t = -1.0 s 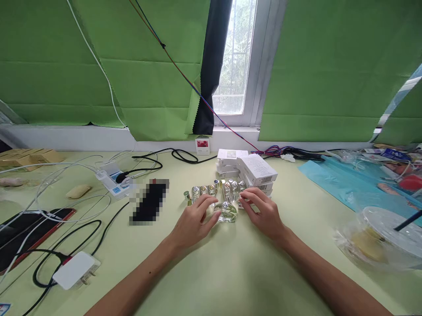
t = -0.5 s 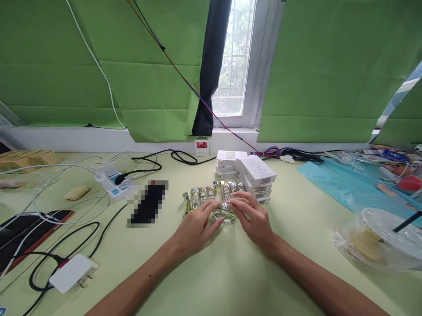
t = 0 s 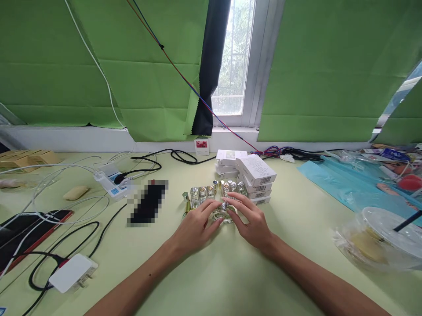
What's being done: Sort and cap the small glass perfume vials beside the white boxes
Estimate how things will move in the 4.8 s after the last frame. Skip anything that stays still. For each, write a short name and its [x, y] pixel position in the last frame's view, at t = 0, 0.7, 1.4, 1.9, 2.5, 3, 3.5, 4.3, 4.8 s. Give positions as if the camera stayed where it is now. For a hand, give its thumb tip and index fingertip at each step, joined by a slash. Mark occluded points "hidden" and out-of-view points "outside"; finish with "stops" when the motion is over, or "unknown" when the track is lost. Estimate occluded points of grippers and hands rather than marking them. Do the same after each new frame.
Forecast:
right hand: [232, 210]/[224, 199] [228, 217]/[222, 200] [229, 216]/[220, 203] [231, 214]/[219, 204] [232, 213]/[218, 205] [232, 214]/[219, 207] [233, 212]/[219, 205] stops

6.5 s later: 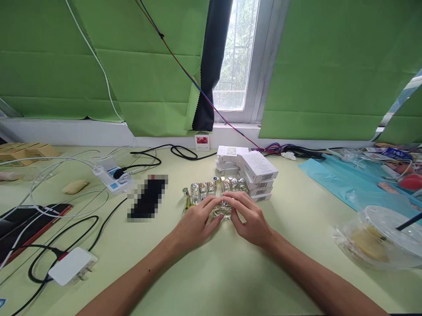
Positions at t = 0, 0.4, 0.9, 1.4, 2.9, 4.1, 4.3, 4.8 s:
left hand: [220, 215]/[227, 203] [220, 215]/[225, 203] [220, 215]/[224, 197] [220, 215]/[225, 199] [219, 214]/[224, 201] [219, 215]/[222, 201] [221, 215]/[222, 200] [225, 221]/[220, 196]
right hand: [234, 209]/[220, 199] [237, 206]/[225, 196] [239, 204]/[228, 196] [239, 204]/[228, 197] [243, 204]/[241, 207] [238, 208]/[237, 211] [238, 208]/[237, 211] [239, 205]/[240, 209]

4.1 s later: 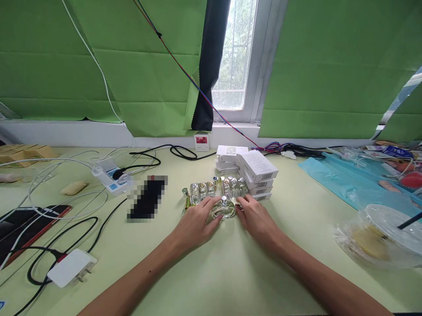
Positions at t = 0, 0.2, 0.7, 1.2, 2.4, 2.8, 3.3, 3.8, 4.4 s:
left hand: [219, 215]/[222, 201] [221, 215]/[222, 199] [224, 221]/[220, 196] [223, 227]/[226, 195] [221, 211]/[219, 202] [221, 205]/[224, 200] stops

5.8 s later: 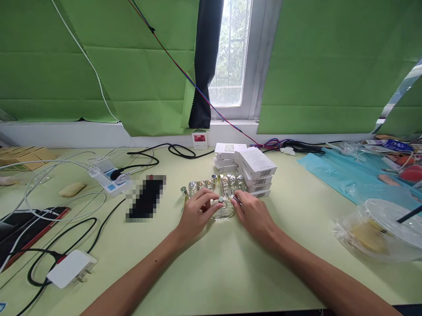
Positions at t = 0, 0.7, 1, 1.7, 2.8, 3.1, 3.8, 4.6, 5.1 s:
left hand: [221, 204]/[219, 203] [222, 205]/[222, 194] [221, 204]/[221, 195] [222, 204]/[221, 200] [222, 206]/[219, 200] [222, 206]/[219, 200] [222, 206]/[219, 201] [220, 212]/[216, 204] [221, 215]/[217, 210]

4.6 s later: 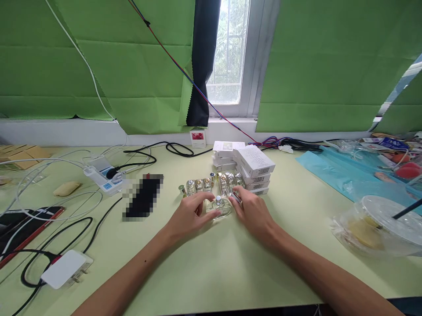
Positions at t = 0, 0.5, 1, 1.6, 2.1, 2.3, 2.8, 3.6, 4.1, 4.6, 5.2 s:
small silver bottle cap: [236, 197] [238, 194] [239, 196] [237, 199] [238, 191] [235, 189] [227, 192] [224, 195] stops
left hand: [218, 211]/[214, 203] [220, 213]/[215, 208] [221, 213]/[219, 204] stops
right hand: [233, 197]/[233, 196] [236, 196]/[233, 193] [236, 197]/[237, 192] [235, 198]/[229, 188] [236, 197]/[238, 186] [233, 197]/[232, 189] [229, 198]/[225, 189] [225, 202]/[221, 194] stops

